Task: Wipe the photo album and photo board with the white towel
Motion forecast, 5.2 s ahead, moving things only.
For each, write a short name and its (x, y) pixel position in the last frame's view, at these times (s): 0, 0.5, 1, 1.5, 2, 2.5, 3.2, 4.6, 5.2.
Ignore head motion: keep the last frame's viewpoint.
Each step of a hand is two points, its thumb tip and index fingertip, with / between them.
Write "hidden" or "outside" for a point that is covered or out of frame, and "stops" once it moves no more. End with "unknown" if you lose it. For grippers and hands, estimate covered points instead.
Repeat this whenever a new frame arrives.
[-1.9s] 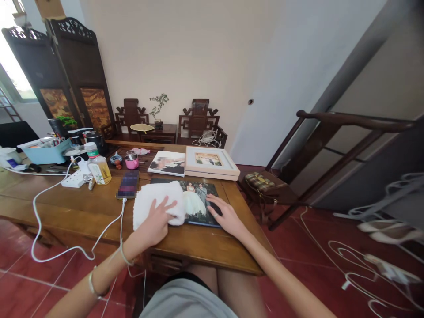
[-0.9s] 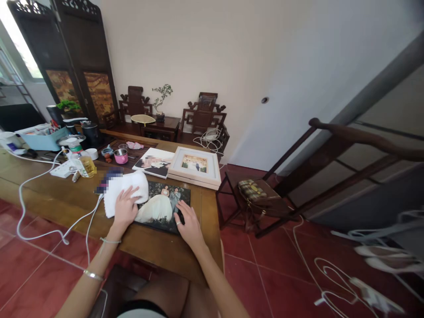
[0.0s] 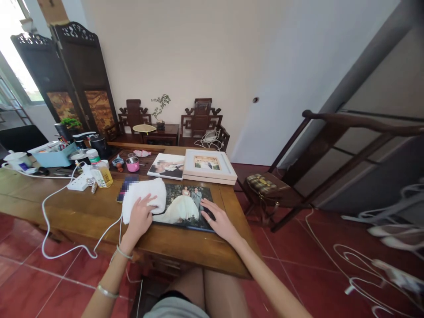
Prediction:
white towel: (144, 199) (173, 212) (141, 201) (169, 214) (144, 207) (154, 190) (156, 182) (168, 203) (177, 219)
left hand: (146, 213)/(159, 209) (173, 229)/(188, 230) (147, 215)/(158, 211) (170, 232)/(184, 231) (146, 224)/(158, 224) (150, 203)/(162, 204) (155, 192)/(164, 191) (163, 217)/(179, 219) (176, 238)/(189, 238)

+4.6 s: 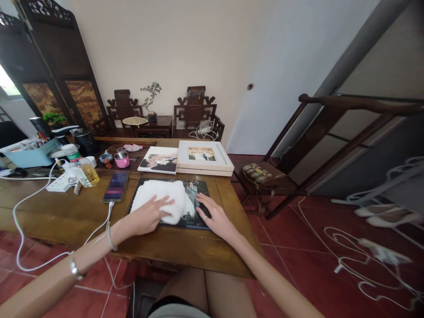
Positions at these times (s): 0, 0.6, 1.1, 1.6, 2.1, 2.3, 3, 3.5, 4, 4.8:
white towel: (159, 201) (169, 218) (172, 181) (177, 213) (180, 216) (175, 188) (150, 183) (148, 209) (128, 193) (119, 193)
dark wedding photo board with white back and stand: (170, 202) (170, 202) (170, 202) (170, 202) (170, 202) (170, 202) (170, 202) (170, 202) (175, 203) (181, 207)
left hand: (154, 217)/(172, 218) (168, 240)/(183, 238) (176, 193)/(188, 191) (184, 236)/(192, 230) (186, 239)/(195, 234) (182, 201)/(191, 201) (150, 194)/(161, 194) (143, 230)/(152, 238) (137, 209)/(132, 223) (129, 208)/(127, 221)
right hand: (198, 208)/(193, 200) (199, 208)/(193, 199) (198, 208)/(193, 200) (204, 201)/(196, 195) (209, 199)/(201, 193) (202, 205)/(199, 195) (199, 208)/(196, 199) (196, 210)/(188, 202) (146, 229)/(147, 199) (156, 228)/(146, 222)

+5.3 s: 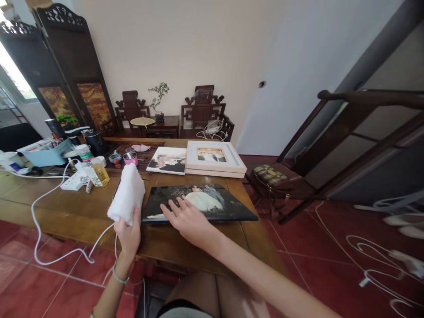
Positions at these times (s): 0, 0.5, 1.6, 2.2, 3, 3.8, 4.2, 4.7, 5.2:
white towel: (127, 193) (131, 193) (155, 205) (149, 204) (150, 199) (160, 208) (163, 183) (160, 212) (162, 187)
dark wedding photo board with white back and stand: (194, 203) (208, 163) (205, 202) (196, 205) (193, 206) stops
left hand: (137, 209)/(135, 223) (140, 213)/(136, 231) (164, 227)/(170, 227) (163, 227)/(165, 223) (163, 209)/(165, 208) (171, 227)/(179, 228) (175, 197)/(179, 196) (167, 235)/(173, 236) (175, 203)/(178, 201)
right hand: (178, 216)/(161, 205) (220, 175)/(225, 161) (233, 219)/(239, 209) (234, 222)/(243, 239) (216, 210)/(215, 198) (209, 210)/(209, 197) stops

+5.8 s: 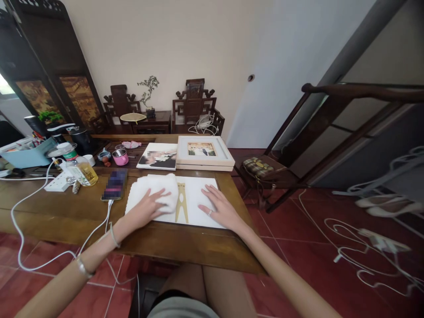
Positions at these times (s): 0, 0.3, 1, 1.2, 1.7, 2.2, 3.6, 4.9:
white towel: (152, 194) (151, 183) (153, 191) (151, 185) (152, 202) (152, 197) (155, 180) (167, 179)
left hand: (164, 212)/(169, 211) (166, 196)/(169, 195) (166, 206)/(169, 205) (166, 200)/(169, 199) (163, 220)/(168, 220) (165, 216)/(169, 216) (167, 192)/(157, 192) (182, 187)/(178, 188)

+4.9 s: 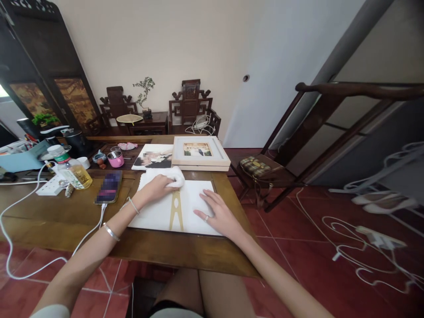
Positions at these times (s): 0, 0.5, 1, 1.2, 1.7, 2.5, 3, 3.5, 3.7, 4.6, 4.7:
white towel: (162, 180) (179, 223) (193, 211) (188, 237) (194, 181) (177, 212) (177, 198) (178, 192) (177, 183) (164, 179) (157, 182)
left hand: (177, 189)/(174, 189) (193, 245)/(196, 243) (206, 232)/(209, 235) (202, 263)/(205, 265) (205, 189)/(205, 191) (184, 231)/(196, 230) (189, 216)/(194, 213) (190, 208)/(193, 207) (191, 198)/(194, 198) (181, 187)/(183, 187) (172, 190)/(176, 188)
right hand: (196, 210)/(198, 196) (208, 200)/(200, 191) (217, 192)/(209, 186) (216, 194)/(207, 187) (200, 208)/(197, 197) (205, 207)/(197, 196) (205, 207)/(200, 193) stops

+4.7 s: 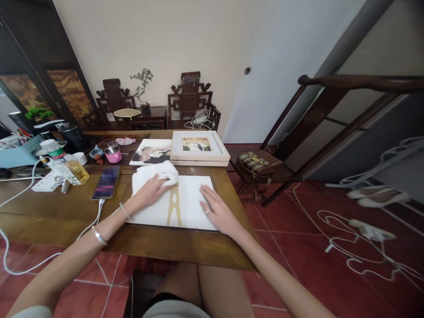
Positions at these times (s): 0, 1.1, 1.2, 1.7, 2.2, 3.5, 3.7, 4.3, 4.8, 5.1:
white towel: (155, 178) (141, 200) (139, 215) (145, 180) (145, 204) (147, 183) (144, 204) (159, 176) (174, 219) (174, 183)
left hand: (171, 185)/(174, 183) (145, 220)/(146, 224) (141, 236)/(145, 241) (149, 193)/(158, 193) (148, 227)/(151, 230) (163, 195)/(166, 195) (156, 225)/(160, 226) (179, 181)/(167, 185) (187, 236)/(189, 236) (186, 199)/(190, 195)

